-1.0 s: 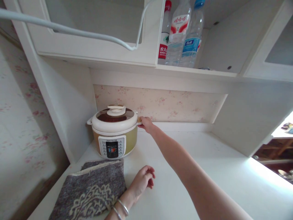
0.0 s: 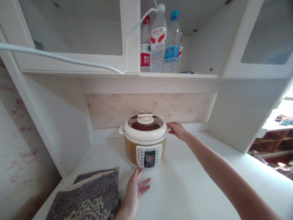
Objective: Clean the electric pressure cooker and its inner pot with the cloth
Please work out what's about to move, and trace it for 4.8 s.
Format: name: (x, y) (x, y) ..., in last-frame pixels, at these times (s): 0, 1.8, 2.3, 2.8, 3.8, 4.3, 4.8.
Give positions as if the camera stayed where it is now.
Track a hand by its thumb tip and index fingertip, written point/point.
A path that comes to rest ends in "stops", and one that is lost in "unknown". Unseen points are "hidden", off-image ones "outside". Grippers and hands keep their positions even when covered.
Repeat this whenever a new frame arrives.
gold and white pressure cooker body: (146, 149) (158, 143) stops
white and brown cooker lid: (146, 125) (160, 115) (185, 127) (211, 139) (207, 147) (207, 147) (205, 149)
left hand: (138, 169)/(139, 167) (157, 164)/(156, 160) (159, 165)/(158, 160) (160, 167)/(158, 161) (145, 126)/(144, 130) (146, 124)/(145, 122) (146, 117)/(143, 117)
right hand: (167, 124)/(167, 124) (156, 103)/(158, 103) unknown

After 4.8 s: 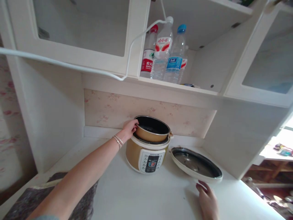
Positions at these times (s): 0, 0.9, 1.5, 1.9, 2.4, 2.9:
gold inner pot with black lining: (152, 130) (105, 118) (85, 144) (87, 152) (88, 156) (88, 155)
gray patterned cloth: (50, 196) (32, 219) outside (105, 219) (111, 217) (117, 134)
left hand: (139, 123)/(136, 122) (73, 109)/(62, 111) (58, 141)/(49, 144) (62, 150)/(54, 153) (65, 155)/(59, 160) (60, 158)/(58, 167)
right hand: (199, 185)/(198, 182) outside outside/(88, 207) outside/(115, 208) outside/(111, 206) (111, 131)/(114, 119)

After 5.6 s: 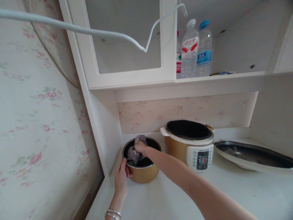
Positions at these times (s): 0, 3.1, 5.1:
left hand: (126, 159)/(128, 167) (126, 159)/(129, 163) (128, 159)/(130, 159)

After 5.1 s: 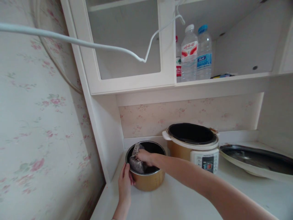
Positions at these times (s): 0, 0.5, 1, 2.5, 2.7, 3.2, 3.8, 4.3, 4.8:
gold inner pot with black lining: (146, 166) (145, 166) (145, 165) (145, 163) (147, 162) (149, 159) (149, 158) (151, 156) (153, 157)
gray patterned cloth: hidden (144, 154) (145, 163) (165, 171) (166, 170) (166, 171) (167, 172) (168, 169) (168, 172)
left hand: (129, 164)/(132, 164) (130, 165)/(132, 165) (130, 165)/(131, 165) (132, 172)/(132, 166) (143, 173)/(141, 166) (138, 164)/(138, 161) (139, 163)/(138, 159) (139, 161)/(139, 156) (146, 165)/(146, 159)

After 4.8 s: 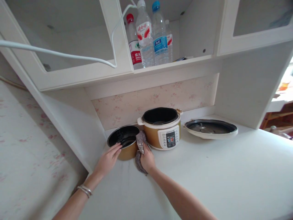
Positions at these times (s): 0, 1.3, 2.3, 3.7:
gold inner pot with black lining: (124, 142) (121, 144) (123, 143) (156, 134)
gray patterned cloth: (141, 151) (140, 153) (139, 152) (146, 158)
left hand: (119, 150)/(121, 145) (114, 145)/(115, 140) (115, 148)/(117, 146) (151, 158)/(146, 151)
right hand: (144, 153)/(142, 142) (142, 152)/(142, 143) (142, 158)/(138, 146) (148, 150)/(141, 147)

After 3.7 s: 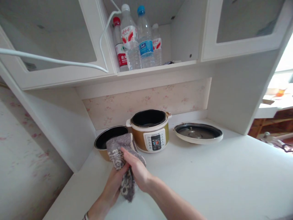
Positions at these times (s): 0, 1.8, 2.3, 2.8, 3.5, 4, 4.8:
gray patterned cloth: (124, 161) hidden hidden (148, 122) (157, 117) (154, 117) (143, 122)
right hand: (124, 153)/(120, 150) (159, 170)/(153, 173) (158, 172)/(153, 174) stops

